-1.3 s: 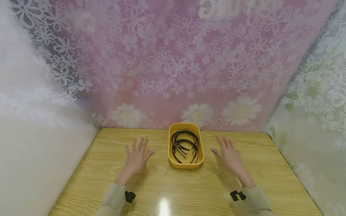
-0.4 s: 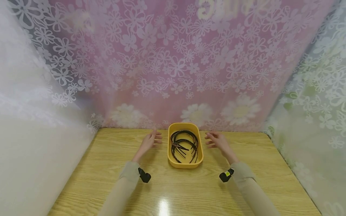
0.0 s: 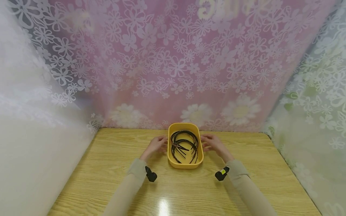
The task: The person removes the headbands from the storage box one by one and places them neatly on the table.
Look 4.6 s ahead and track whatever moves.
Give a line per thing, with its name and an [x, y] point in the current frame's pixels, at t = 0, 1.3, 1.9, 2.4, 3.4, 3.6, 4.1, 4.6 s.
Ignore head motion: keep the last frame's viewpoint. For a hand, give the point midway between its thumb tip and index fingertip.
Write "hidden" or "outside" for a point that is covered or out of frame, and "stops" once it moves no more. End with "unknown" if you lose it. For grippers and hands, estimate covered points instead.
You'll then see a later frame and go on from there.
yellow plastic storage box: [185, 146] [185, 145] [185, 147] [185, 150] [186, 156] [186, 157] [186, 161] [186, 164]
left hand: [172, 138] [172, 140] [172, 141] [172, 143] [172, 149] [172, 151] [172, 154] [172, 156]
right hand: [204, 136] [203, 138] [203, 140] [204, 142] [204, 148] [205, 149] [206, 152] [206, 155]

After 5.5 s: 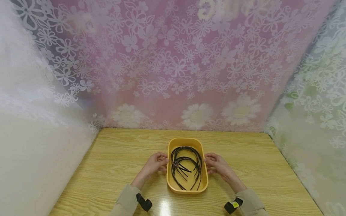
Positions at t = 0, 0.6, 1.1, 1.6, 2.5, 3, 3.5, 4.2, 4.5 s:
left hand: [172, 158] [172, 158] [172, 158] [172, 158] [182, 143] [185, 149] [185, 150] [187, 147] [187, 146]

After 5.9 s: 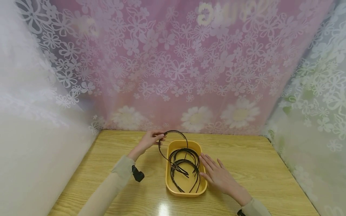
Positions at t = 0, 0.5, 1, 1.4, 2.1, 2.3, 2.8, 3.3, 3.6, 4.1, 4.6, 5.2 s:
black toothed headband: [173, 145] [154, 145] [141, 146] [134, 150] [124, 153] [124, 152] [120, 154] stops
left hand: [169, 134] [150, 134] [137, 136] [132, 139] [122, 143] [122, 144] [122, 144] [121, 145] [122, 141] [133, 135] [144, 135] [163, 136]

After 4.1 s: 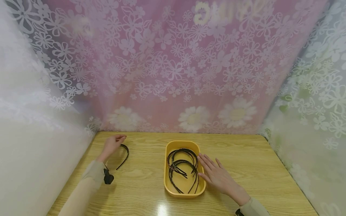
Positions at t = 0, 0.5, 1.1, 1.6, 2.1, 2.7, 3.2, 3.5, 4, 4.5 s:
left hand: [130, 136] [141, 136] [160, 137] [175, 139] [183, 144] [182, 149] [182, 150] [183, 149] [185, 146] [183, 141]

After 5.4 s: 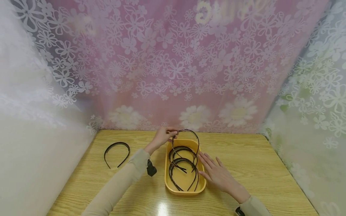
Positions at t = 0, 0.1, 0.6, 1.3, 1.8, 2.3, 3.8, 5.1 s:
black toothed headband: [185, 145] [185, 145] [182, 143] [167, 141] [154, 141] [148, 148] [149, 154] [149, 154]
left hand: [182, 131] [182, 130] [178, 129] [163, 129] [150, 129] [146, 136] [150, 143] [157, 133]

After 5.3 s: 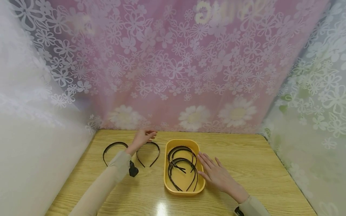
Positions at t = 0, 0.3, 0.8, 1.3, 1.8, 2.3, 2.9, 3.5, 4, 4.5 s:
black toothed headband: hidden hidden hidden [182, 160] [182, 160] [182, 160] [183, 161] [184, 166] [185, 169] [184, 169]
left hand: [160, 133] [167, 133] [179, 138] [183, 143] [181, 144] [184, 144] [183, 147] [184, 151] [186, 155] [185, 154]

